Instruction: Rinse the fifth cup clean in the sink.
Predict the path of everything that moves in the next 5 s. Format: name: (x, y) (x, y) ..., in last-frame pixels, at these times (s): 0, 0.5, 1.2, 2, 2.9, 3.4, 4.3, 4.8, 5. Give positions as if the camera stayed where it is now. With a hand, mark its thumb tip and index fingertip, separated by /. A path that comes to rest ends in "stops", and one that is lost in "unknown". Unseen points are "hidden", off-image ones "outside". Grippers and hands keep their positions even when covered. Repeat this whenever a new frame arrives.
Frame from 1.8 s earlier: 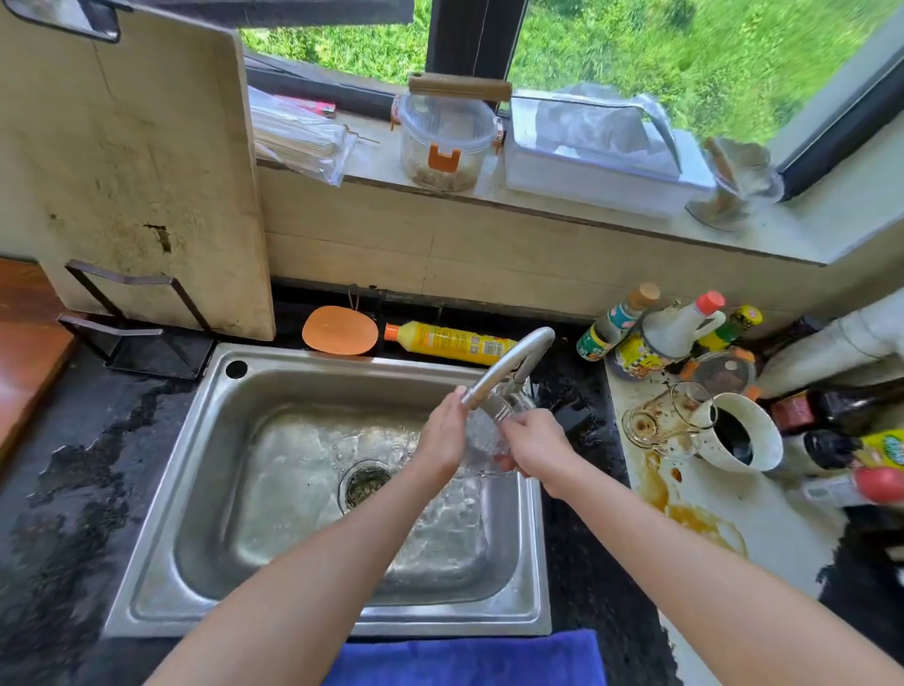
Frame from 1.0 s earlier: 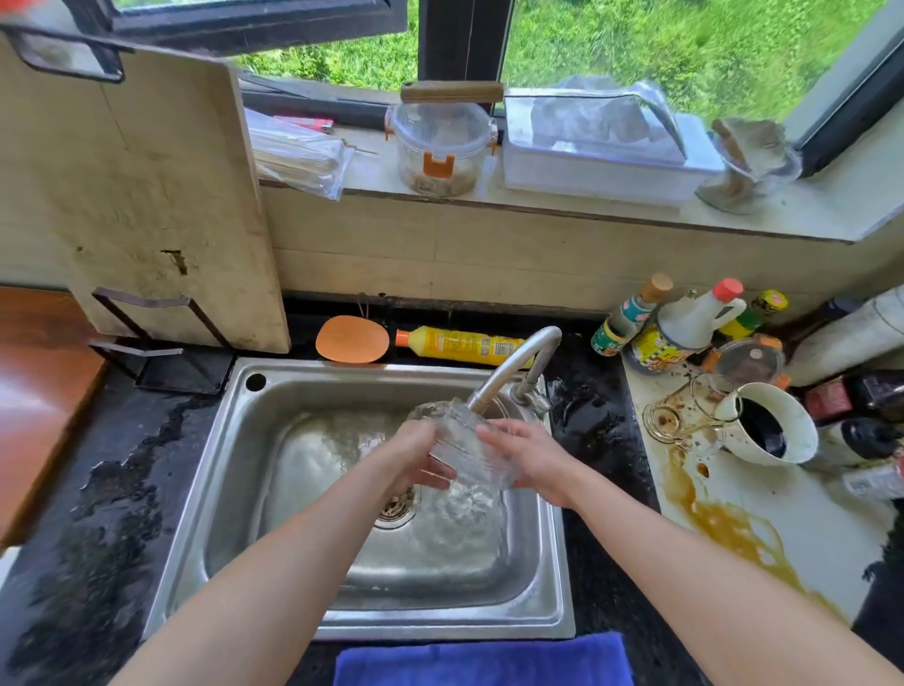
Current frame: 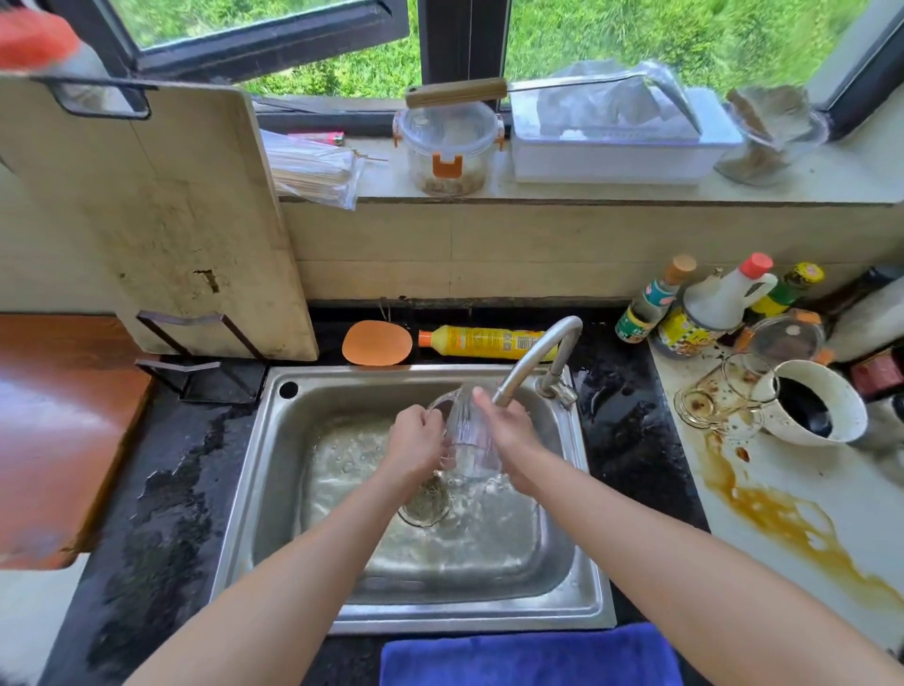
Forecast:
ribbed clear glass cup: (470, 434) (533, 423) (477, 428) (481, 443) (491, 455) (465, 416) (449, 428) (478, 436) (478, 442)
left hand: (432, 412)/(439, 431) (509, 405)/(516, 413) (452, 424)/(454, 427) (460, 437)/(452, 444) (470, 431)/(466, 437) (434, 429)/(450, 424) (474, 471)/(439, 423) (477, 474)/(466, 415) (484, 482)/(476, 422)
right hand: (473, 387)/(476, 397) (533, 381)/(545, 376) (464, 392)/(490, 373) (465, 396)/(470, 409) (488, 396)/(481, 411) (498, 400)/(478, 413) (482, 411)/(471, 416) (496, 402)/(485, 405) (495, 399)/(481, 406)

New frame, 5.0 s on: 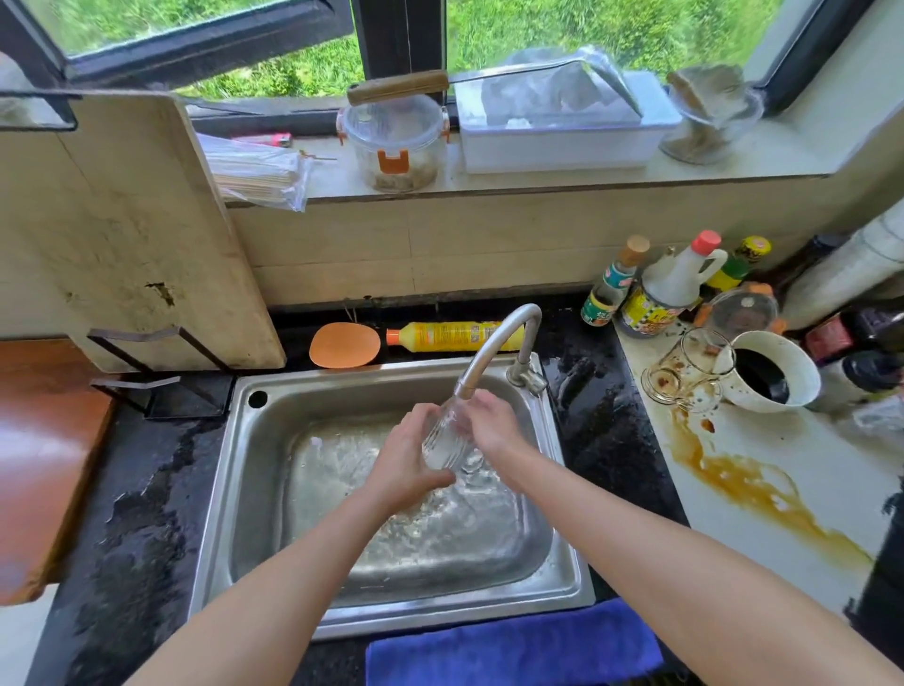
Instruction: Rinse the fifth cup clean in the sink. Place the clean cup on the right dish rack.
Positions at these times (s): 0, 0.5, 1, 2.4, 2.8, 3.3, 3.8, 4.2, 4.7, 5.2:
ribbed clear glass cup: (448, 436) (485, 432) (476, 434) (443, 425) (454, 426) (438, 429) (443, 434) (441, 432) (577, 451) outside
left hand: (456, 475)/(444, 416) (475, 397)/(476, 406) (472, 382)/(484, 397) (412, 420)/(421, 430) (448, 432)/(439, 433) (457, 480)/(436, 427) (447, 484)/(439, 432) (433, 441)/(432, 404) (521, 425)/(518, 413) (882, 530)/(870, 495)
right hand: (461, 392)/(449, 400) (491, 397)/(480, 413) (482, 416)/(465, 448) (455, 388)/(437, 413) (453, 387)/(452, 399) (417, 396)/(424, 385) (423, 421)/(438, 399) (422, 440)/(435, 398) (550, 449)/(577, 401) outside

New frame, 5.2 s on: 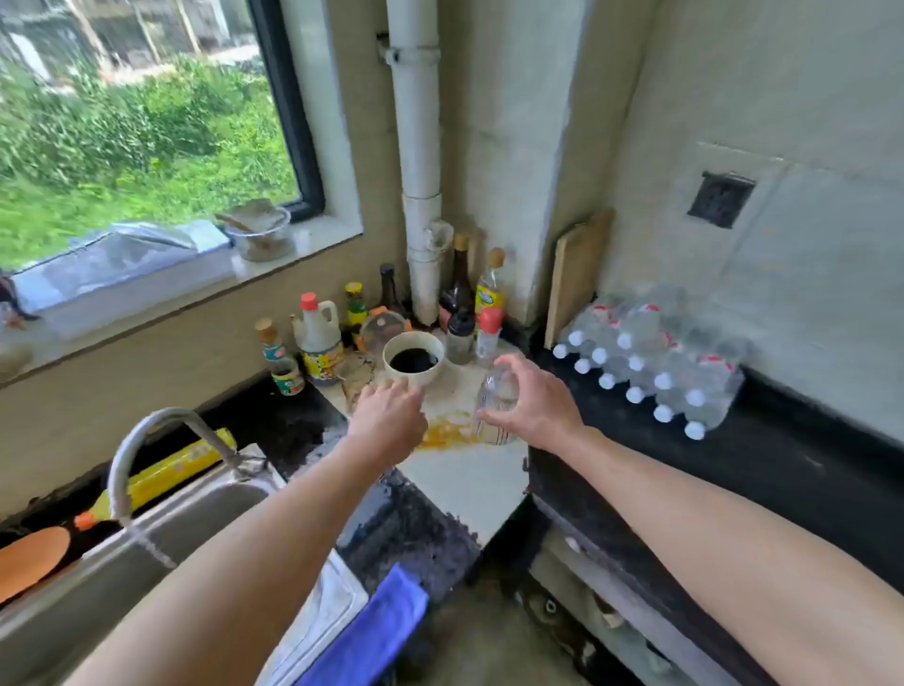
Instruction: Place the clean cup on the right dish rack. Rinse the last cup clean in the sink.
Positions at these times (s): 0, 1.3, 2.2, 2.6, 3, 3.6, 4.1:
ribbed clear glass cup: (496, 406) outside hidden outside outside hidden hidden
left hand: (421, 407)/(416, 392) outside outside outside outside outside (825, 496)/(777, 462)
right hand: (474, 414)/(494, 366) outside outside outside outside outside outside/(895, 452)

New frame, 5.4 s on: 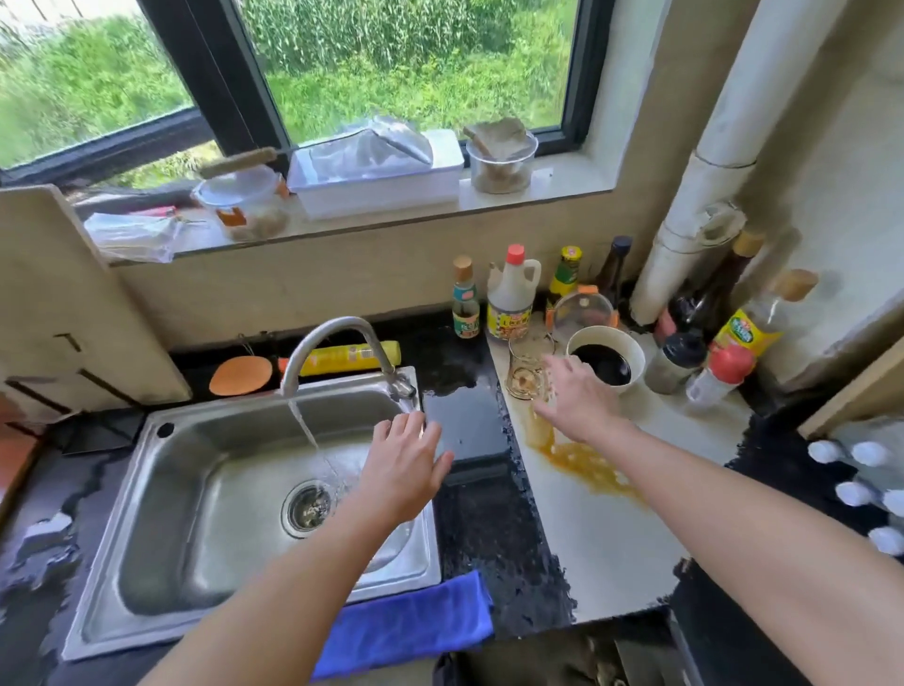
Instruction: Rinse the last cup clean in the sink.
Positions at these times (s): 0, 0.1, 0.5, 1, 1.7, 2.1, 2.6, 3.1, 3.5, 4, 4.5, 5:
tall glass mug with handle: (528, 366) (528, 366) (524, 364) (436, 404) (319, 466) (318, 446) (308, 463) (315, 438) (314, 436) (312, 432) (311, 422) (306, 443)
left hand: (448, 450)/(429, 440) (447, 441)/(427, 436) (434, 435)/(414, 438) (372, 459)/(357, 459) (291, 507)/(282, 473) (261, 456)/(270, 450) (248, 445)/(267, 437) (280, 476)/(276, 439) (288, 474)/(277, 427) (284, 467)/(276, 411) (247, 435)/(267, 407) (256, 432)/(264, 408)
right hand: (534, 399)/(546, 358) (526, 379)/(542, 332) (515, 368)/(520, 321) (420, 404)/(426, 354) (276, 452)/(310, 421) (269, 418)/(298, 427) (288, 423)/(298, 426) (293, 421)/(303, 416) (287, 412)/(309, 423) (291, 406)/(295, 410) (301, 415)/(300, 436) (292, 415)/(294, 414)

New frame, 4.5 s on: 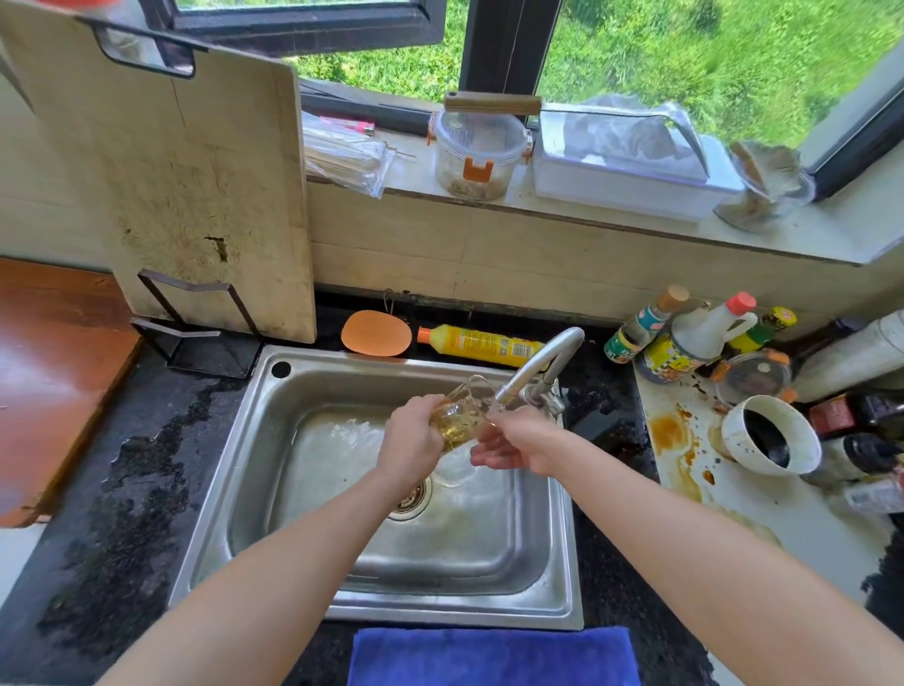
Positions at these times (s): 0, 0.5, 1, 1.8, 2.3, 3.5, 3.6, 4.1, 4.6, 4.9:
tall glass mug with handle: (463, 416) (457, 437) (471, 419) (477, 429) (458, 432) (468, 419) (475, 424) (452, 406) stops
left hand: (423, 423)/(441, 394) (426, 419)/(433, 392) (458, 467)/(456, 426) (471, 476)/(468, 429) (427, 421)/(438, 412) (470, 456)/(454, 398) (462, 449)/(451, 422) (424, 421)/(424, 424) (432, 419)/(418, 422) (436, 417)/(422, 419)
right hand: (486, 418)/(480, 441) (484, 417)/(491, 419) (485, 411)/(491, 402) (484, 409)/(491, 416) (496, 427)/(486, 452) (476, 419)/(479, 445) (476, 429)/(474, 441) (467, 447)/(448, 400) (463, 436)/(456, 395) (460, 436)/(461, 402)

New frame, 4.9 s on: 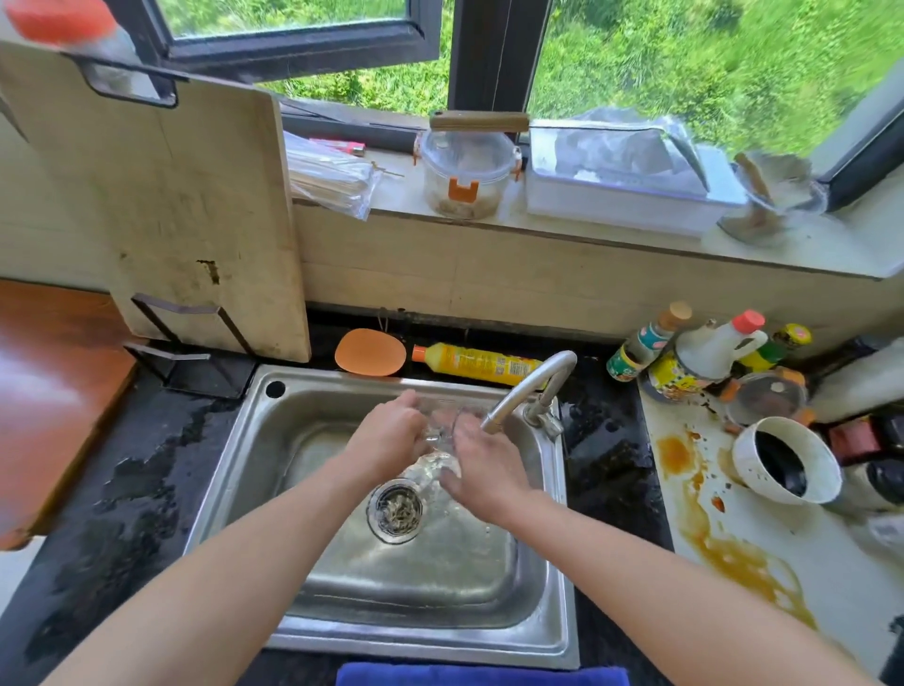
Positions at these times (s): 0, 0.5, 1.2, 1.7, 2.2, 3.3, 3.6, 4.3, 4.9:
tall glass mug with handle: (441, 431) (439, 437) (446, 450) (447, 458) (448, 453) (439, 460) (440, 460) (435, 467) (483, 466)
left hand: (424, 442)/(409, 445) (422, 464)/(416, 409) (435, 493)/(436, 444) (425, 513)/(434, 460) (438, 498)/(439, 447) (430, 508)/(432, 466) (423, 512)/(430, 473) (416, 445)/(431, 470) (478, 446)/(462, 456)
right hand: (448, 463)/(450, 427) (435, 451)/(435, 463) (440, 450)/(436, 449) (438, 472)/(441, 498) (427, 445)/(439, 466) (421, 456)/(427, 474) (419, 456)/(436, 483) (458, 419)/(447, 440) (515, 446)/(508, 466)

